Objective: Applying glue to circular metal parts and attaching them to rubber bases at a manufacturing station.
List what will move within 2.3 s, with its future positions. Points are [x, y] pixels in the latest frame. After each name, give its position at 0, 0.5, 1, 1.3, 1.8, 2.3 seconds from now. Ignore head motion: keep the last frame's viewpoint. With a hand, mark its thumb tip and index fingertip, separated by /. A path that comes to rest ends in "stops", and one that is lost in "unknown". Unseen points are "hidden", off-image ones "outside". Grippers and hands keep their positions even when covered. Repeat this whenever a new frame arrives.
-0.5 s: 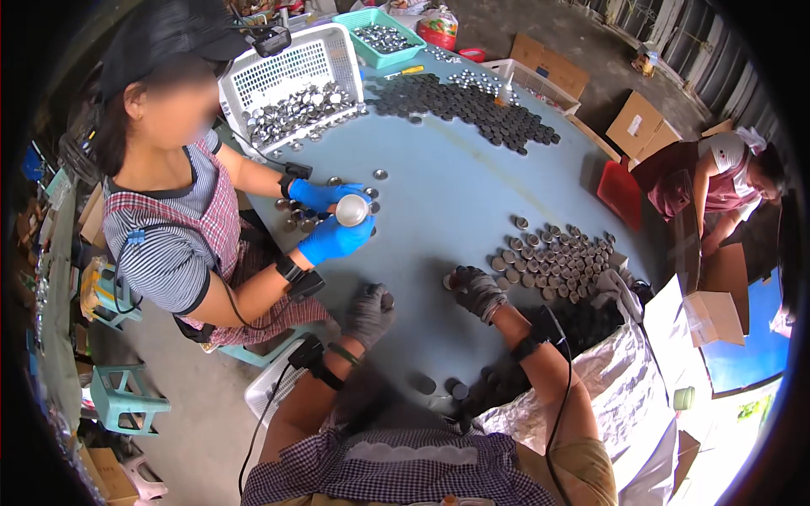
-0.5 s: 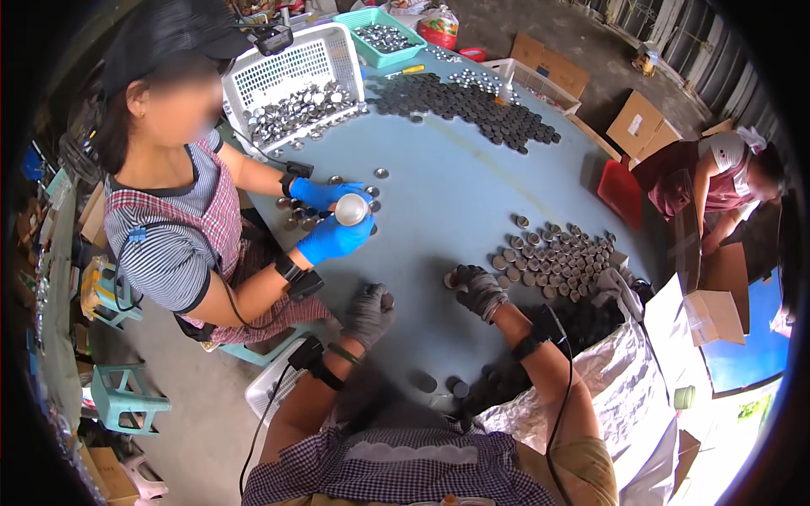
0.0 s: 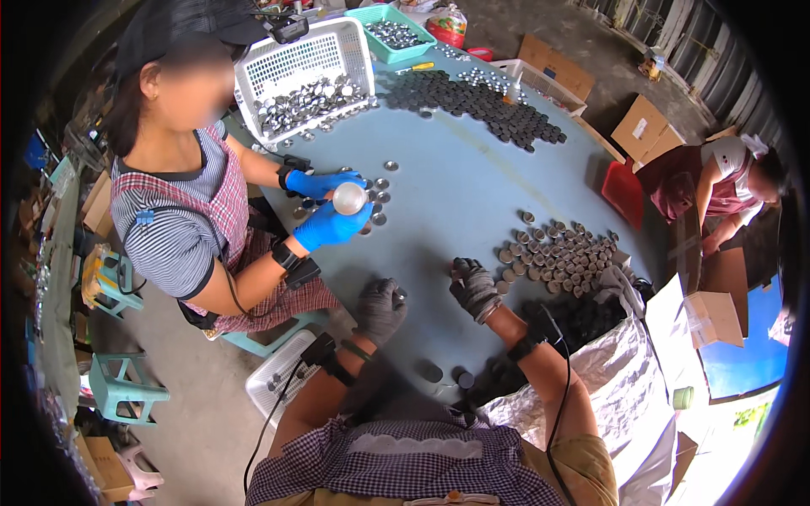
round rubber base with metal cap: [456, 272] [472, 264] [472, 264] [472, 264] [472, 264] hidden
black round rubber base: [430, 372] [430, 372] [430, 372] [426, 331] [419, 263] [385, 206]
left hand: [400, 299]/[397, 287] [372, 318]/[361, 296] [388, 311]/[381, 290] [382, 295]/[376, 276] [384, 284]/[380, 269] [387, 287]/[381, 273]
right hand: [450, 282]/[450, 264] [414, 302]/[407, 290] [438, 360]/[433, 341] [427, 344]/[428, 340] [419, 269]/[421, 261] [381, 222]/[381, 209]

